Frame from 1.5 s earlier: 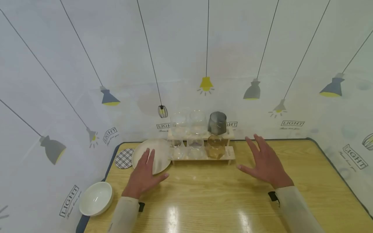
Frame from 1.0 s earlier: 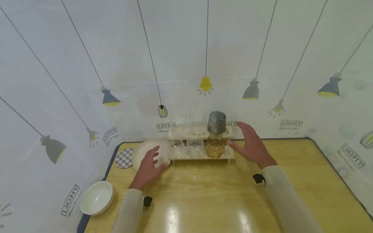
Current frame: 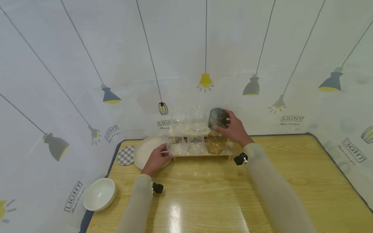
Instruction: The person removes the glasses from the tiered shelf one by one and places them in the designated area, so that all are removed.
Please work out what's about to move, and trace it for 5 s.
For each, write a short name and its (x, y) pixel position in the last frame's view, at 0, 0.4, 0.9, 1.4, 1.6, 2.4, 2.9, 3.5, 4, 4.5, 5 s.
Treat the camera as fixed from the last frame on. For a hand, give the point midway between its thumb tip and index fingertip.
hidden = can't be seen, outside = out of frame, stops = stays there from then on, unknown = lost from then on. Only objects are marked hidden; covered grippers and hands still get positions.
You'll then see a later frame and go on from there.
smoky gray glass: (218, 119) (219, 117) (215, 123) (202, 146) (196, 160) (184, 177) stops
right hand: (218, 118) (219, 117) (216, 123) (203, 146) (196, 157) (184, 174) (184, 172) (195, 139) (203, 116) (199, 116) (199, 116)

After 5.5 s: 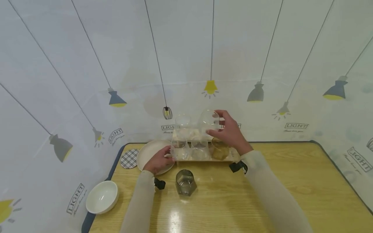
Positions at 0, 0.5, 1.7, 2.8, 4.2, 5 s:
clear gold-rimmed glass: (209, 122) (210, 149) (212, 181) stops
clear gold-rimmed glass: (183, 124) (183, 124) (183, 124) (183, 124) (184, 123) (193, 128)
right hand: (209, 121) (210, 147) (211, 177) (206, 147) (183, 123) (192, 126)

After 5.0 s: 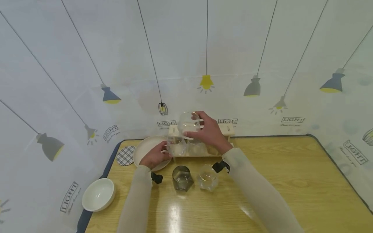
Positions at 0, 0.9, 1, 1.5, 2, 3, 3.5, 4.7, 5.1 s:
clear gold-rimmed glass: (189, 125) (223, 159) (226, 164) (234, 175) stops
amber glass: (216, 143) (216, 143) (216, 143) (216, 143) (216, 143) (216, 143) (216, 143) (216, 149) (202, 165)
right hand: (188, 122) (220, 156) (223, 160) (229, 171) (229, 172) (224, 144) (216, 139) (216, 147) (203, 161)

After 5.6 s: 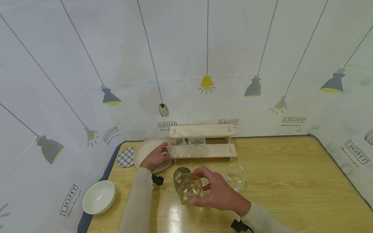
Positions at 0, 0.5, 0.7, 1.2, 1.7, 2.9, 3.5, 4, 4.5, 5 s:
amber glass: (189, 188) (183, 205) (183, 208) stops
iridescent clear glass: (198, 145) (198, 145) (198, 145) (198, 145) (198, 145) (198, 145) (200, 144) (203, 151) (210, 174) (214, 196)
right hand: (191, 184) (181, 198) (181, 201) (182, 201) (190, 184) (200, 140) (201, 141) (204, 148) (209, 169) (213, 191)

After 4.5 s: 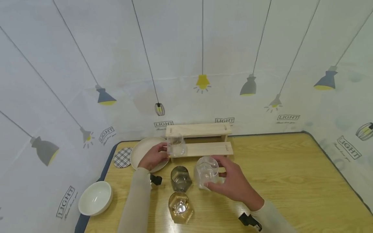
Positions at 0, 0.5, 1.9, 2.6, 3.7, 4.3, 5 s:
iridescent clear glass: (207, 172) (211, 193) (208, 204) stops
clear faceted glass: (177, 145) (177, 145) (177, 145) (177, 145) (176, 145) (176, 146) (191, 146)
right hand: (205, 167) (210, 189) (207, 189) (193, 148) (176, 140) (176, 141) (188, 143)

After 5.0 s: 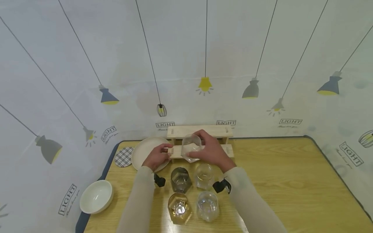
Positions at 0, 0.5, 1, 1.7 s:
clear faceted glass: (192, 148) (204, 161) (219, 179) (235, 202)
right hand: (190, 144) (201, 156) (216, 172) (230, 192)

